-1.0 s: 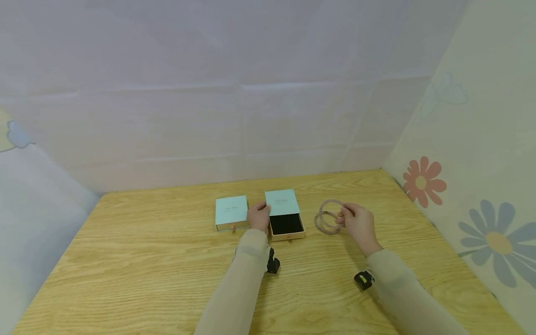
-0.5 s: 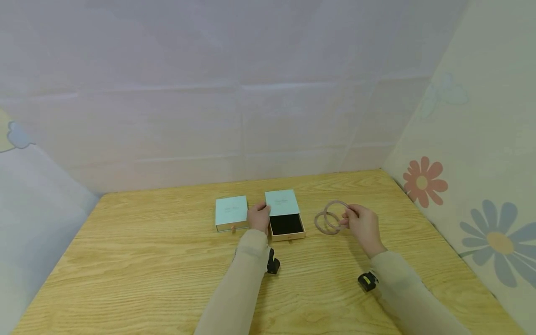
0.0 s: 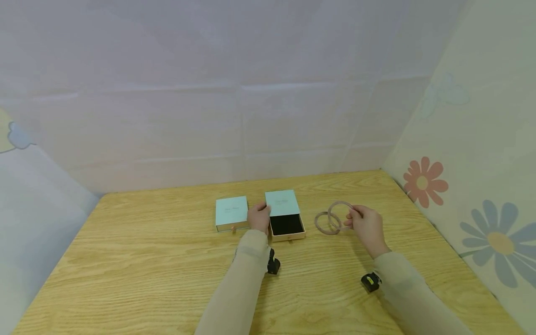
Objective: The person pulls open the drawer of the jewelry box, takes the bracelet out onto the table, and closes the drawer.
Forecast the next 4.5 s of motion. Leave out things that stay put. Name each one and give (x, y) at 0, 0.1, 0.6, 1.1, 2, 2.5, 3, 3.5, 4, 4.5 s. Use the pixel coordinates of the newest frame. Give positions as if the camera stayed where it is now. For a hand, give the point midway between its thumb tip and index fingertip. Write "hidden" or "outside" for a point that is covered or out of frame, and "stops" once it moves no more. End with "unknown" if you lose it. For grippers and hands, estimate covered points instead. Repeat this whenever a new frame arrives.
pale purple bangle bracelet: (342, 215) (343, 215) (347, 216) (351, 217) (355, 219) stops
right hand: (359, 210) (359, 210) (364, 211) (368, 211) (371, 213) (370, 214) (370, 216) stops

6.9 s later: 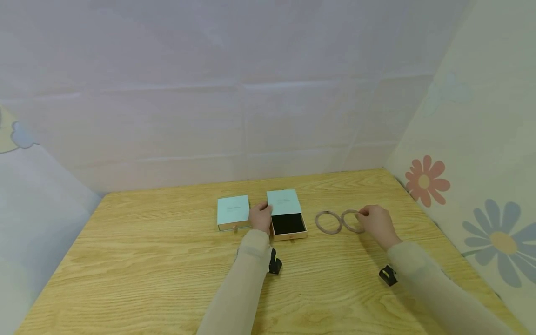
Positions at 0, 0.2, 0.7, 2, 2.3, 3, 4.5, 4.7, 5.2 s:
right hand: (364, 218) (362, 218) (360, 219) (347, 220) (347, 222) (340, 224) (327, 228) (326, 228) (322, 229)

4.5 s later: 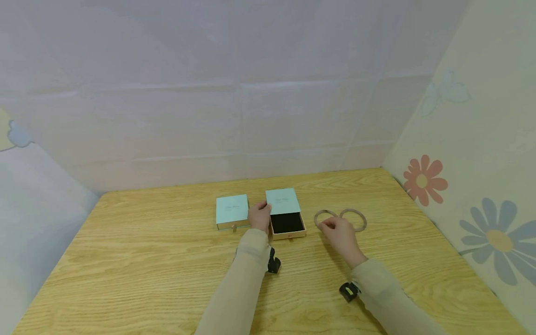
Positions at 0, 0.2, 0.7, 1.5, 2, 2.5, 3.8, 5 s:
right hand: (326, 227) (325, 227) (321, 228) (317, 231) (311, 234) (307, 236) (296, 244) (295, 240)

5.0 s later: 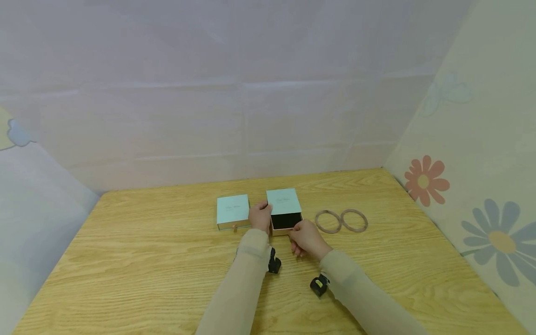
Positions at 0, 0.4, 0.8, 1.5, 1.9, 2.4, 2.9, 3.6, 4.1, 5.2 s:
right hand: (296, 241) (296, 240) (295, 239) (295, 238) (295, 237) (295, 236) (295, 233) (295, 232) (294, 231) (292, 228)

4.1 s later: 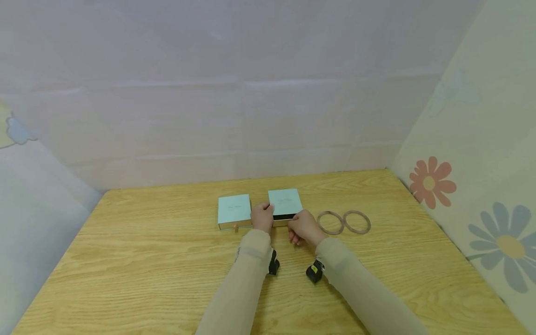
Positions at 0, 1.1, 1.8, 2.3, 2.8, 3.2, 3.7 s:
right hand: (296, 232) (294, 229) (292, 227) stops

